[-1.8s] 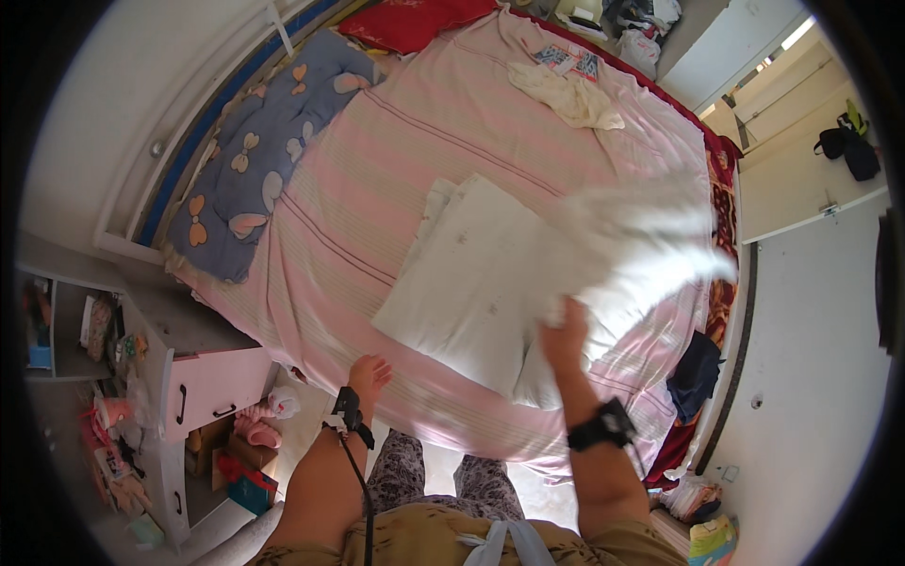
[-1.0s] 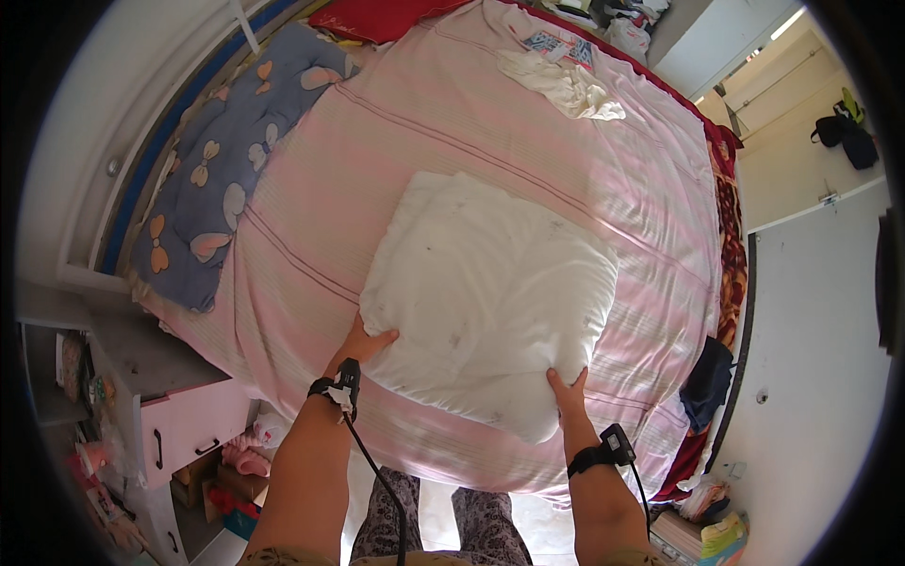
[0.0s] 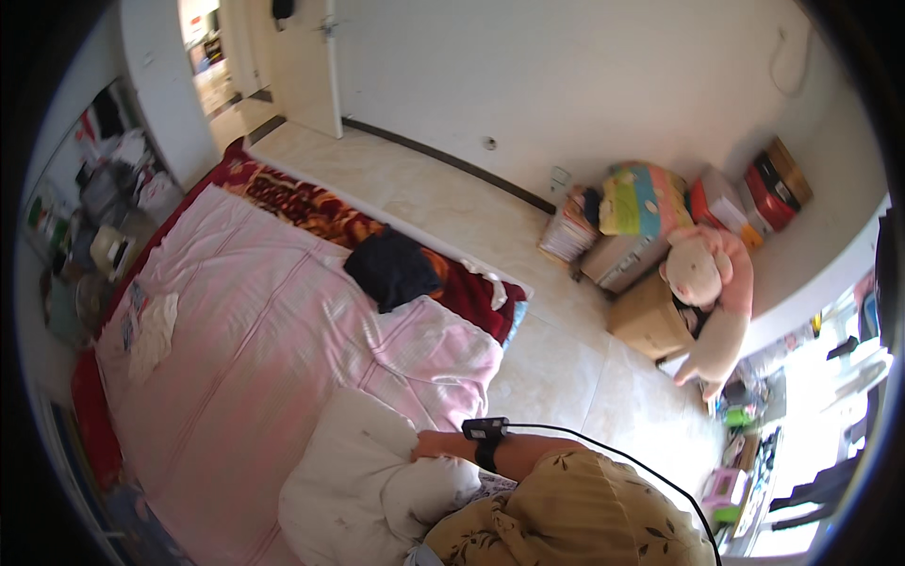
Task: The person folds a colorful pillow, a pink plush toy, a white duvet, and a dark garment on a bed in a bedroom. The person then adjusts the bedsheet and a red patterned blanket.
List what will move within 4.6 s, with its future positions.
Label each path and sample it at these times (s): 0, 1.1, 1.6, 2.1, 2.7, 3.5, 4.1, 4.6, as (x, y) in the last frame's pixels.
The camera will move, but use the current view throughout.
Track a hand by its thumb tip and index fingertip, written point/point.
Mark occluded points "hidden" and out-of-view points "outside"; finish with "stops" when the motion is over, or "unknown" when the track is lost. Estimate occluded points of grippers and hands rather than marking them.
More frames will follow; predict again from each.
white duvet: (371, 481) (608, 382) (646, 270) (681, 180) (664, 182) (655, 186) stops
left hand: (344, 516)/(350, 512) (588, 423)/(579, 415) (603, 270)/(603, 278) (643, 160)/(644, 165) (623, 222)/(604, 217) (566, 326)/(556, 335) (535, 425)/(529, 429) (562, 412)/(558, 418)
right hand: (411, 463)/(418, 452) (639, 398)/(629, 392) (683, 289)/(675, 286) (722, 200)/(720, 198) (674, 206)/(677, 192) (645, 208)/(641, 196) (527, 288)/(510, 283) (495, 277)/(486, 279)

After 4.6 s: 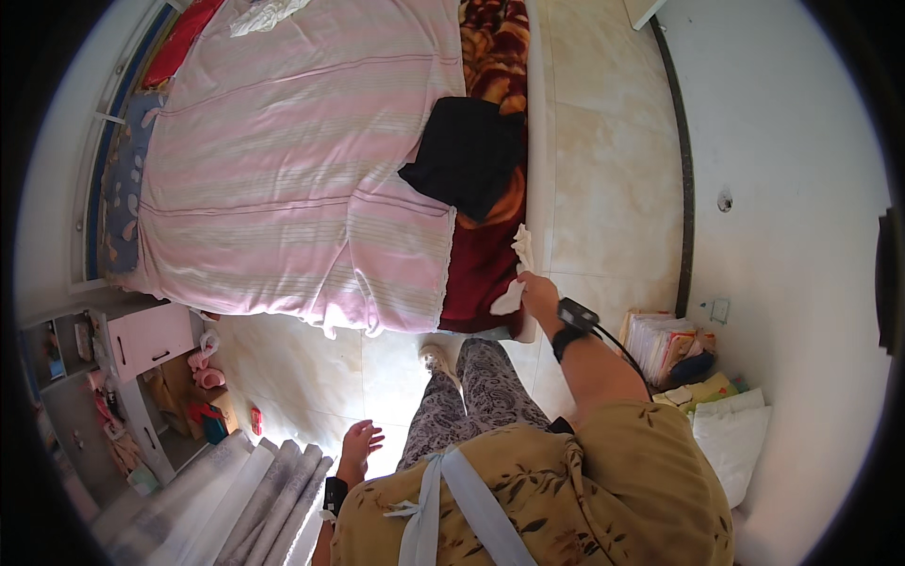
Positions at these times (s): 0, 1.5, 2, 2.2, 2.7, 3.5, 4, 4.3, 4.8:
crumpled white tissue: (519, 272) (394, 331) (418, 362) (494, 342) outside (590, 73) stops
folded dark garment: (464, 156) (464, 156) (464, 156) (464, 156) (464, 156) (458, 149) (442, 215) (419, 390) (493, 477)
left hand: (371, 426)/(371, 421) (418, 347)/(413, 324) (433, 350)/(441, 335) (430, 364)/(434, 335) (378, 384)/(382, 374) (414, 448)/(416, 444) (384, 428)/(388, 422) (355, 393)/(390, 390) (439, 463)/(456, 447)
right hand: (528, 288)/(521, 276) (414, 331)/(402, 318) (439, 370)/(422, 356) (510, 332)/(505, 328) (611, 89)/(605, 75) (455, 169)/(486, 182) (449, 246)/(448, 241) (433, 419)/(420, 405) (473, 493)/(469, 471)

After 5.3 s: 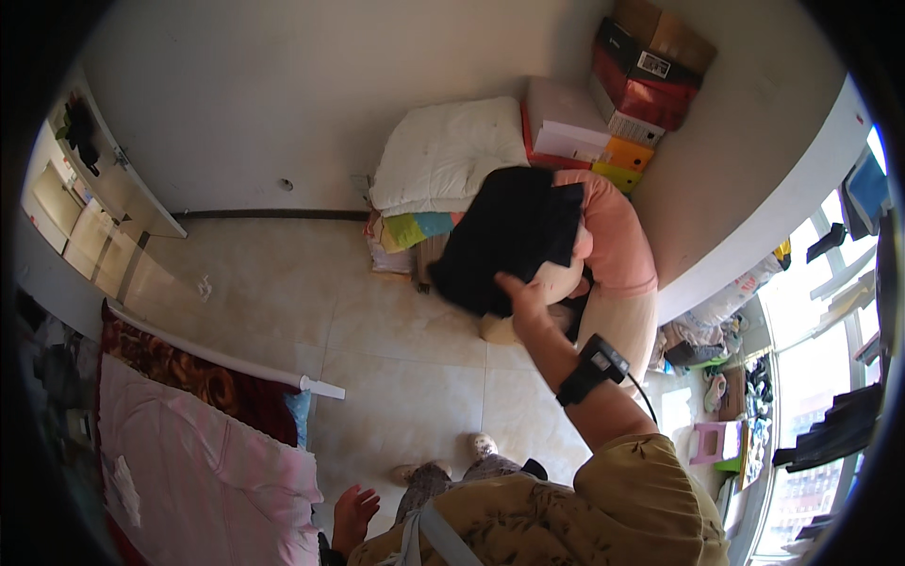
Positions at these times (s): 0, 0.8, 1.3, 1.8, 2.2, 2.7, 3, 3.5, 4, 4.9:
folded dark garment: (509, 238) (577, 197) stops
pink striped bedsheet: (198, 467) (198, 467) (198, 467) (198, 467) (198, 467) (195, 525) (194, 530) (194, 522) (171, 516) (182, 532)
left hand: (351, 491)/(358, 487) (387, 525)/(390, 519) outside outside outside outside/(310, 563) (279, 555)/(287, 552) (270, 546)/(278, 543) (194, 534)/(202, 516) (234, 534)/(241, 530)
right hand: (500, 280)/(511, 263) (460, 429)/(451, 420) (383, 479)/(381, 471) (331, 477)/(331, 470) (305, 442)/(304, 423) (261, 455)/(268, 451) (207, 393)/(214, 390) (201, 341)/(208, 339) (84, 370)/(86, 382) (164, 332)/(168, 333)

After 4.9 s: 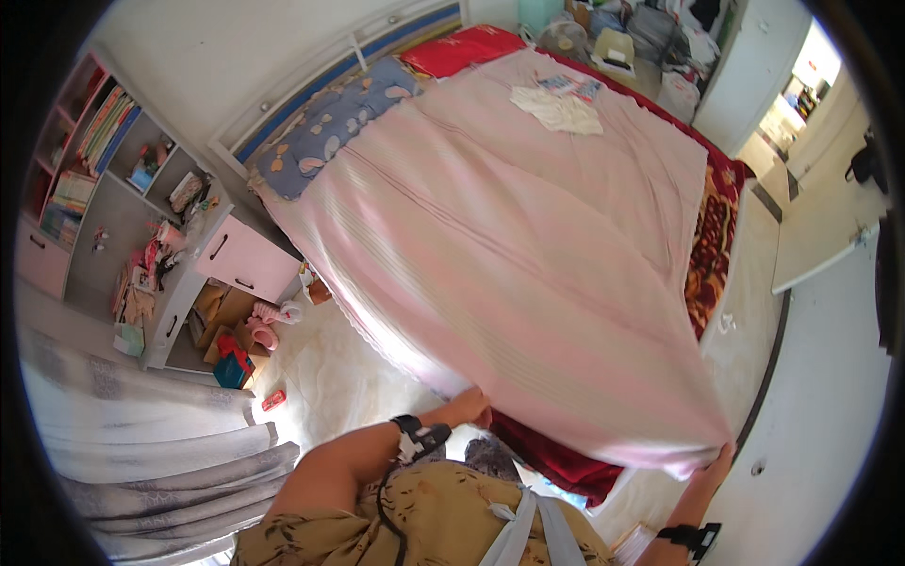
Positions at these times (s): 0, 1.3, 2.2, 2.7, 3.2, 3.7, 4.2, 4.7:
pink striped bedsheet: (509, 248) (438, 178) (421, 151) (385, 119) (349, 126) (341, 133) (309, 109) (309, 109)
left hand: (489, 399)/(490, 413) (270, 313)/(277, 315) (292, 132)/(306, 133) (276, 70)/(284, 69) (333, 222)/(355, 211) (286, 191)/(289, 193) (274, 178)/(272, 186) (280, 170)/(281, 178)
right hand: (731, 441)/(727, 432) (285, 129)/(298, 114) (282, 63)/(298, 46) (299, 115)/(310, 112) (428, 252)/(431, 252) (474, 295)/(486, 290) (370, 250)/(387, 247) (336, 269)/(348, 275)

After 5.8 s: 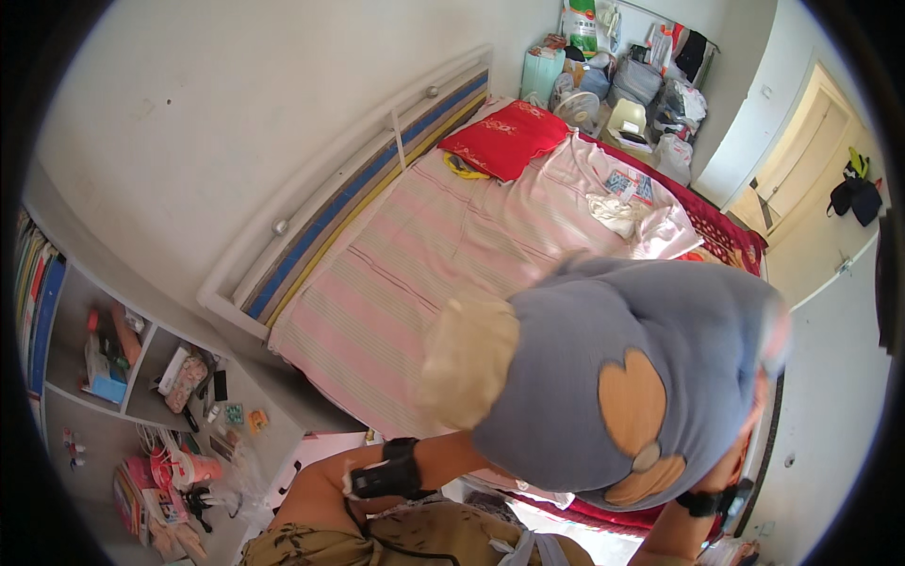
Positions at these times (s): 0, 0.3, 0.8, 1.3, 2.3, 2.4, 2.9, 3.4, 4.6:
pink striped bedsheet: (452, 255) (452, 255) (451, 304) (405, 280) (415, 259) (438, 266) (488, 277) (492, 282) (481, 283)
blue-gray pillow with bow pattern: (622, 375) (660, 428) (606, 430) (528, 371) stops
red floral blanket: (721, 241) (721, 241) (721, 241) (721, 241) (721, 241) (355, 305) (359, 299) (369, 317) (365, 284)
left hand: (574, 462)/(579, 445) (566, 461)/(564, 461) (343, 372)/(336, 367) (296, 338)/(278, 332) (380, 354)/(386, 354) (317, 354)/(310, 353) (274, 332)/(282, 336) (305, 377)/(306, 384) (297, 337)/(299, 325)
right hand: (755, 384)/(737, 362) (726, 467)/(725, 445) (614, 488)/(612, 483) (521, 432)/(516, 432) (426, 354)/(424, 354) (481, 371)/(482, 368) (555, 382)/(557, 383) (554, 381)/(567, 375) (328, 314)/(337, 307)

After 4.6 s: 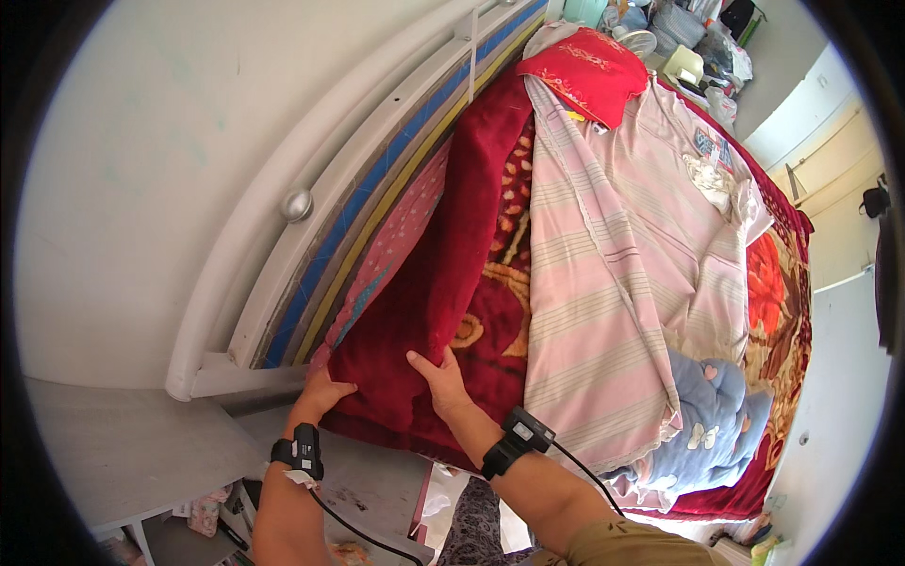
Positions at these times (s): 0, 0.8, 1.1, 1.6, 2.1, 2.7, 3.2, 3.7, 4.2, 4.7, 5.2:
red floral blanket: (460, 290) (438, 307) (433, 319) (429, 308) (421, 308) (447, 307) (450, 311) (440, 297) (440, 300) (431, 302) (424, 304)
left hand: (355, 388)/(349, 360) (307, 377)/(318, 379) (314, 369)/(329, 374) (305, 383)/(309, 355) (273, 387)/(283, 346) (420, 429)/(428, 412) (383, 390)/(359, 359) (346, 388)/(336, 350) (338, 383)/(321, 352) (369, 411)/(351, 385) (369, 397)/(348, 381)
right hand: (412, 354)/(420, 335) (386, 322)/(380, 317) (378, 321)/(385, 308) (368, 333)/(375, 322) (317, 354)/(322, 322) (430, 354)/(431, 336) (451, 368)/(467, 342) (376, 379)/(384, 354) (367, 389)/(373, 359) (397, 357)/(399, 341) (455, 207)/(465, 200)

